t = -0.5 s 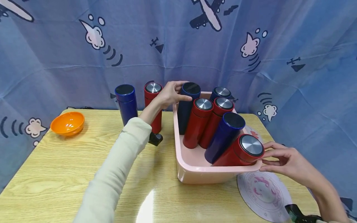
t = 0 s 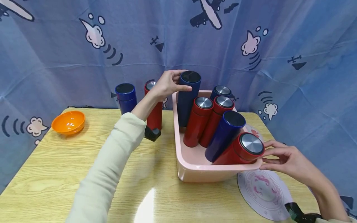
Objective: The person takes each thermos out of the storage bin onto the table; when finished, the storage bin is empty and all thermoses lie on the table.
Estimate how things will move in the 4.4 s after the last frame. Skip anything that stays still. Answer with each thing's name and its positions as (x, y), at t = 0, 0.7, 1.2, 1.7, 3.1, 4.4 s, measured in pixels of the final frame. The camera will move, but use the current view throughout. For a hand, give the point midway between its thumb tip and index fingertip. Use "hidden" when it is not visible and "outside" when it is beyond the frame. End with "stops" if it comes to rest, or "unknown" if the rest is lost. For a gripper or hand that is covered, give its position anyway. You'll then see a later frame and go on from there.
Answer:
matte navy thermos with black top: (187, 99) (188, 81) (186, 68) (182, 67) (160, 70) (153, 106)
left hand: (197, 81) (197, 60) (192, 43) (185, 34) (158, 35) (158, 81)

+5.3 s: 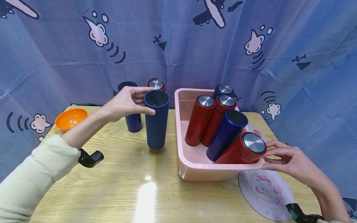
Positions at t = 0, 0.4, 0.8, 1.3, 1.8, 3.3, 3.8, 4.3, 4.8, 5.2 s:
left hand: (163, 101) (165, 106) (165, 108) (166, 106) (164, 106) (157, 102) (147, 94) (141, 95) (157, 103) (180, 110)

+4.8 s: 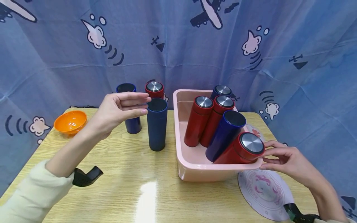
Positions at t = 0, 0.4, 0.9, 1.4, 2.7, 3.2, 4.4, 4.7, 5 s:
left hand: (155, 104) (178, 111) (200, 112) (203, 105) (204, 103) (205, 104) (206, 106) (207, 106) (206, 103)

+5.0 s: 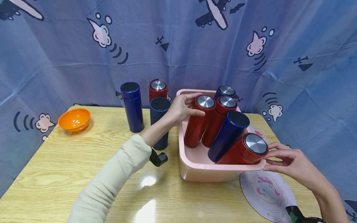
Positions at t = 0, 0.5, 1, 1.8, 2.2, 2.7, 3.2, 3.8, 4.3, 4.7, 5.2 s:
red thermos with steel top: (199, 121) (200, 121) (200, 114) (198, 107) (197, 105) (197, 100) (190, 81) (176, 83) (166, 97) (158, 106) (149, 122)
left hand: (210, 104) (211, 102) (208, 94) (206, 81) (205, 80) (205, 71) (193, 48) (178, 49) (169, 62) (162, 77) (154, 98)

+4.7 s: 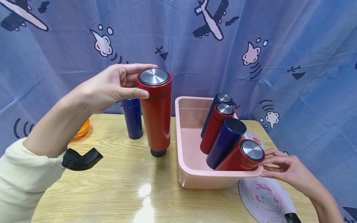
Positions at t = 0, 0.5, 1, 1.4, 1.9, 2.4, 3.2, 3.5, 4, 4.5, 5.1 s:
red thermos with steel top: (157, 110) (149, 124) (140, 134) (136, 134) (134, 135) (133, 135) (132, 132) stops
left hand: (161, 82) (152, 103) (144, 114) (140, 117) (138, 119) (136, 118) (133, 114) (133, 114) (132, 113) (128, 111) (120, 85)

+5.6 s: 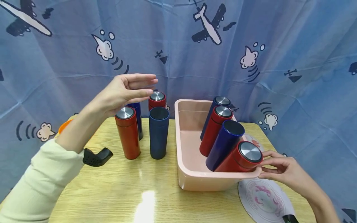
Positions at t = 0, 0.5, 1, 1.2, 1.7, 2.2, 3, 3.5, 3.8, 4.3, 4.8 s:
left hand: (160, 86) (209, 93) (217, 96) (218, 98) (218, 103) stops

